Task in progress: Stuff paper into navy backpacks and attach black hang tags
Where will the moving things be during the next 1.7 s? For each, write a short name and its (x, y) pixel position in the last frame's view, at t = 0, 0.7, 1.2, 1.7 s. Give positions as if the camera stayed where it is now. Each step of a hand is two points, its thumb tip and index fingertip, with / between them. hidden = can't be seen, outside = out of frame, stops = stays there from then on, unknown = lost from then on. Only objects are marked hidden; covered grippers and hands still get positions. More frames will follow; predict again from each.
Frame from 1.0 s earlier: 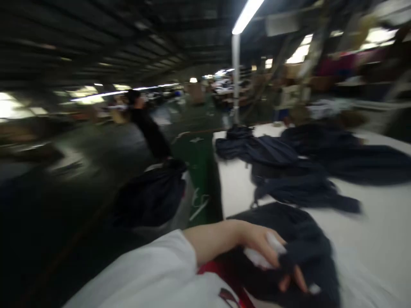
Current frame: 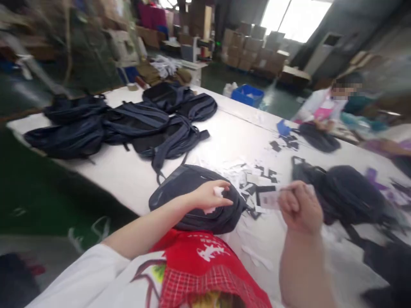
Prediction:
black and white hang tag set: hidden (224, 187) (197, 184) (174, 181)
crumpled white paper wad: (216, 197) (199, 188) (178, 184) (159, 181)
left hand: (232, 203)/(232, 187) (210, 190)/(204, 195) unknown

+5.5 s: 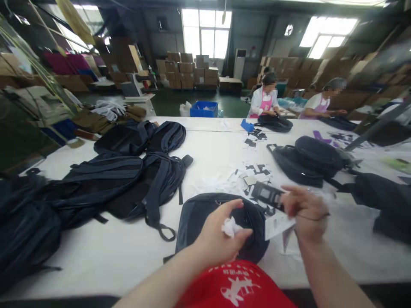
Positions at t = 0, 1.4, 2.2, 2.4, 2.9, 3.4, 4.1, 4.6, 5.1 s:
navy backpack: (218, 227) (218, 227) (218, 227) (218, 227) (224, 231) (226, 229) (227, 231) stops
black and white hang tag set: (271, 202) (251, 237) (257, 241) (251, 236) (258, 237) (264, 239) (263, 247) (259, 247) (283, 223)
crumpled white paper wad: (231, 228) hidden (249, 234) (244, 230) (250, 231) (257, 229) (256, 234) (253, 236) (265, 238)
right hand: (301, 195)/(276, 191) (245, 213)/(241, 212) (283, 227)/(271, 226) (273, 211)/(271, 217) (262, 215)/(265, 218) (267, 218)/(258, 212) (266, 229)/(260, 227) (272, 224)/(270, 225) (299, 228)/(299, 231)

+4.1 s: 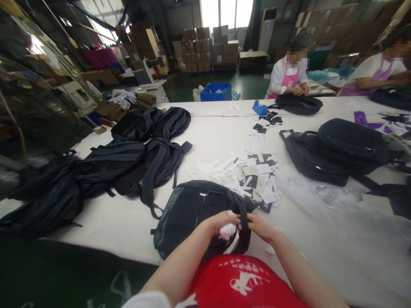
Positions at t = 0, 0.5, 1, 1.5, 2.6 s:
black and white hang tag set: (232, 243) (229, 242) (259, 221) (258, 223) (257, 232)
crumpled white paper wad: (228, 228) (223, 230) (234, 235) hidden (245, 237)
left hand: (242, 222)/(240, 227) (238, 229)/(238, 229) (248, 237)/(246, 234) unknown
right hand: (240, 225)/(235, 222) (251, 222)/(249, 222) (278, 232)/(277, 234) (263, 236)/(255, 232) (250, 246)/(256, 219)

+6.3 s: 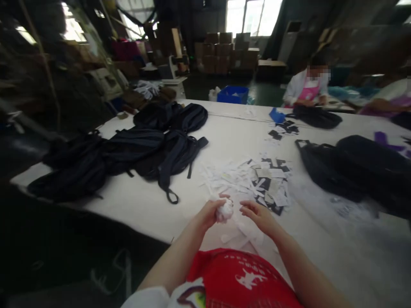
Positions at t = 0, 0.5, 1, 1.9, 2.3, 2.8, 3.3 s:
crumpled white paper wad: (225, 209) (203, 221) (178, 199) (156, 193) (154, 194) (155, 203) (152, 196)
left hand: (226, 202)/(227, 197) (211, 218)/(211, 209) (177, 201)/(179, 194) (163, 190)/(164, 195) (158, 193)/(162, 192) (154, 201)/(157, 200) (155, 192)/(158, 192)
right hand: (243, 209)/(240, 205) (212, 211)/(212, 215) (192, 187)/(195, 195) (159, 188)/(159, 183) (160, 187)/(159, 188) (179, 176)/(182, 178) (175, 172)/(175, 176)

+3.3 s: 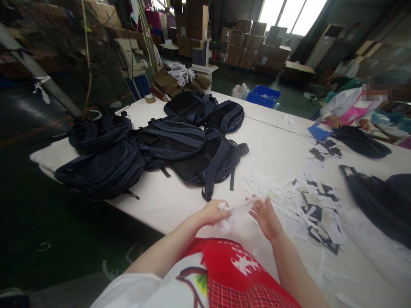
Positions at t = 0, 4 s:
navy backpack: (207, 160) (223, 195)
crumpled white paper wad: (226, 219) (111, 198)
left hand: (231, 216)/(229, 214) (129, 192)/(126, 192)
right hand: (262, 199)/(250, 198) (258, 158)/(258, 159)

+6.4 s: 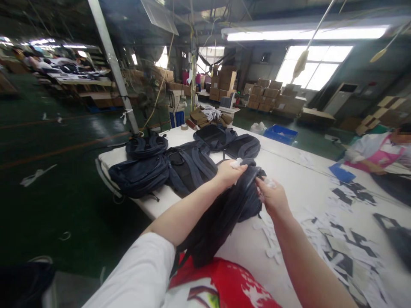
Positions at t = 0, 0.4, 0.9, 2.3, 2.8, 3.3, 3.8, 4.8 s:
navy backpack: (222, 212) (231, 207) (232, 205) (240, 213) (242, 214) (252, 230) (254, 228) (254, 210)
crumpled white paper wad: (236, 163) (242, 157) (252, 162) (227, 189) (251, 202) (280, 253) (238, 201) (239, 201)
small piece of white paper: (269, 182) (265, 180) (284, 180) (260, 209) hidden hidden hidden hidden
left hand: (247, 166)/(242, 171) (253, 161)/(250, 165) (263, 167)/(255, 171) (240, 191)/(237, 194) (259, 206)/(258, 211) (282, 264)/(285, 265) (255, 209)/(250, 211) (243, 193)/(236, 191)
right hand: (257, 178)/(258, 180) (264, 179)/(265, 181) (272, 178)/(271, 182) (263, 217)/(257, 207) (254, 196)/(253, 203) unknown

